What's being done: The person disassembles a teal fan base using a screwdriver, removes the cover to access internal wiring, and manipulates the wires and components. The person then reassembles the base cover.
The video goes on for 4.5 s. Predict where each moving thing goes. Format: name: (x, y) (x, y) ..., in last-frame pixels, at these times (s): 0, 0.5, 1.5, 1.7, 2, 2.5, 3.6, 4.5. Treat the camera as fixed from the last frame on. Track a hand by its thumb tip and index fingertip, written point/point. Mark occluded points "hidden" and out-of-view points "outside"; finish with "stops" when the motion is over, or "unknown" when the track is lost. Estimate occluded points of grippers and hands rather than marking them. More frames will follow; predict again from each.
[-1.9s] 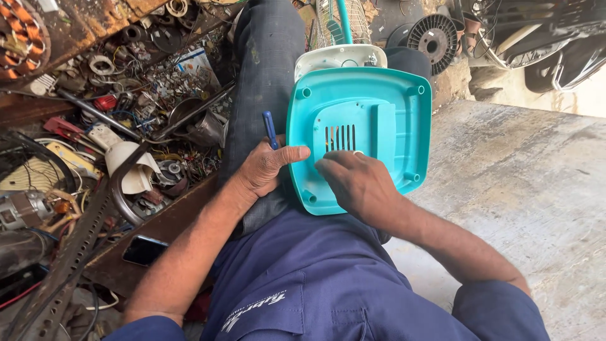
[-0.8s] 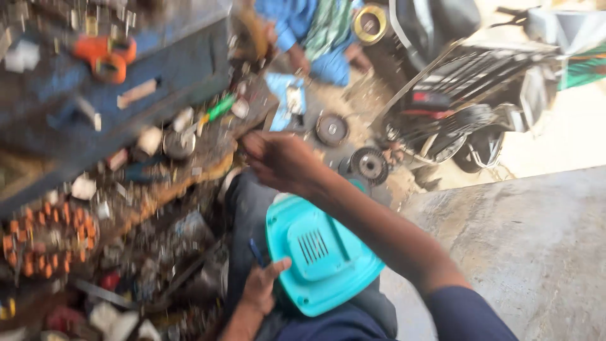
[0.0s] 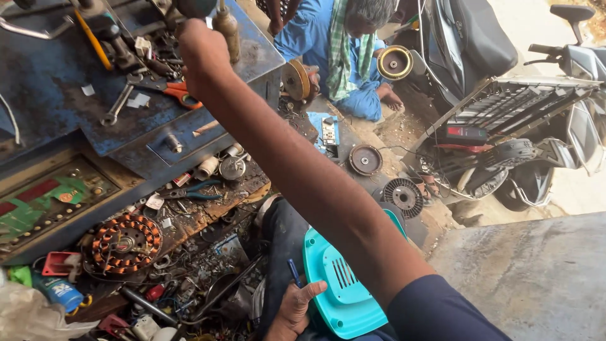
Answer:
teal fan base cover: (348, 275) (363, 270) (454, 232) (429, 250) (416, 255) (411, 219) stops
blue screwdriver: (295, 275) (289, 274) (239, 220) (241, 215) (259, 213) (342, 256) (321, 257) (342, 260)
bundle of colored wires: hidden hidden (338, 230) (338, 230) (338, 230) (338, 230) (336, 241) (350, 249)
left hand: (322, 286)/(328, 270) (314, 283)/(322, 269) (251, 219)/(257, 236) (250, 216)/(253, 235) (266, 214)/(275, 229) (338, 262)/(332, 252) (323, 255)/(323, 251) (336, 262)/(342, 251)
right hand: (182, 23)/(181, 37) (292, 166)/(279, 140) (449, 245)/(455, 255) (427, 257)/(433, 268) (412, 260)/(437, 263) (361, 257)/(371, 251) (348, 254)/(343, 232) (373, 253)/(379, 241)

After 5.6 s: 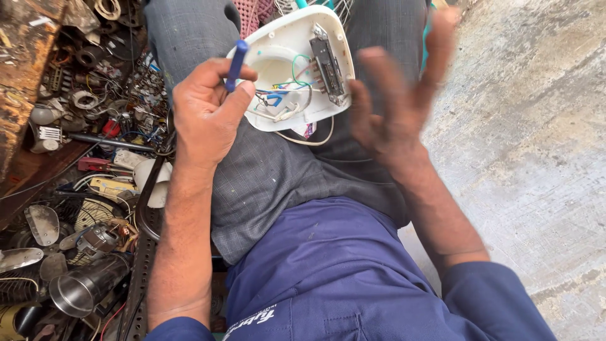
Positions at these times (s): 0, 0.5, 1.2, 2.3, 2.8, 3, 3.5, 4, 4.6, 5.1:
blue screwdriver: (235, 69) (266, 118) (289, 96) (299, 91) (263, 71) (287, 95) (270, 61) (286, 93) (296, 82) (266, 65)
table fan with white base housing: (292, 68) (292, 68) (292, 68) (292, 69) (296, 72) (292, 66) (299, 69) (295, 71) (295, 68) (295, 81)
bundle of colored wires: (282, 91) (296, 85) (307, 99) (296, 69) (296, 87) (300, 72) (295, 85) (299, 74) (296, 64) (292, 87)
left hand: (252, 87)/(250, 75) (275, 107)/(277, 95) (286, 93)/(291, 82) (305, 91)/(298, 84) (291, 78)/(284, 72) (300, 93)/(295, 87) (279, 63)/(280, 50) (281, 80)/(289, 69) (297, 79)/(298, 73) (275, 84)/(270, 85)
right hand: (354, 75)/(369, 55) (341, 83)/(344, 59) (335, 108)/(329, 103) (340, 91)/(346, 77) (321, 107)/(314, 95) (322, 112)/(328, 88) (341, 85)/(346, 75) (354, 69)/(358, 57) (351, 56)/(356, 36) (332, 50)/(325, 57)

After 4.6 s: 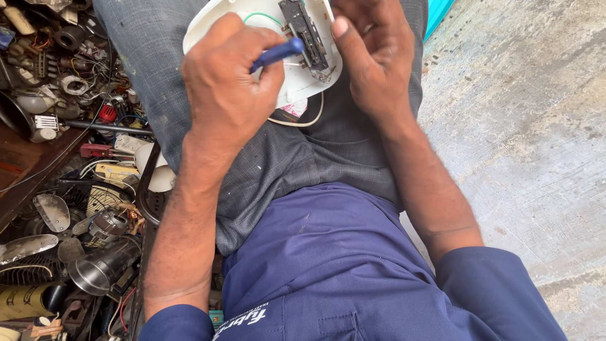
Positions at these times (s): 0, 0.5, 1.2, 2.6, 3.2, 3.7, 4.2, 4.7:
blue screwdriver: (273, 55) (236, 38) (267, 54) (269, 108) (269, 78) (218, 68) (225, 66) (190, 43)
table fan with white base housing: (265, 40) (275, 54) hidden (261, 50) stops
bundle of colored wires: (270, 33) (269, 62) (265, 63) (258, 63) (255, 47) (249, 56) hidden hidden
left hand: (273, 52)/(273, 44) (249, 59)/(244, 61) (267, 64)/(258, 61) (257, 107)/(256, 99) (244, 69)/(243, 56) (217, 77)/(209, 83) (214, 73)/(208, 63) (207, 57)/(198, 42)
right hand: (336, 18)/outside (319, 12)/(312, 21) unknown

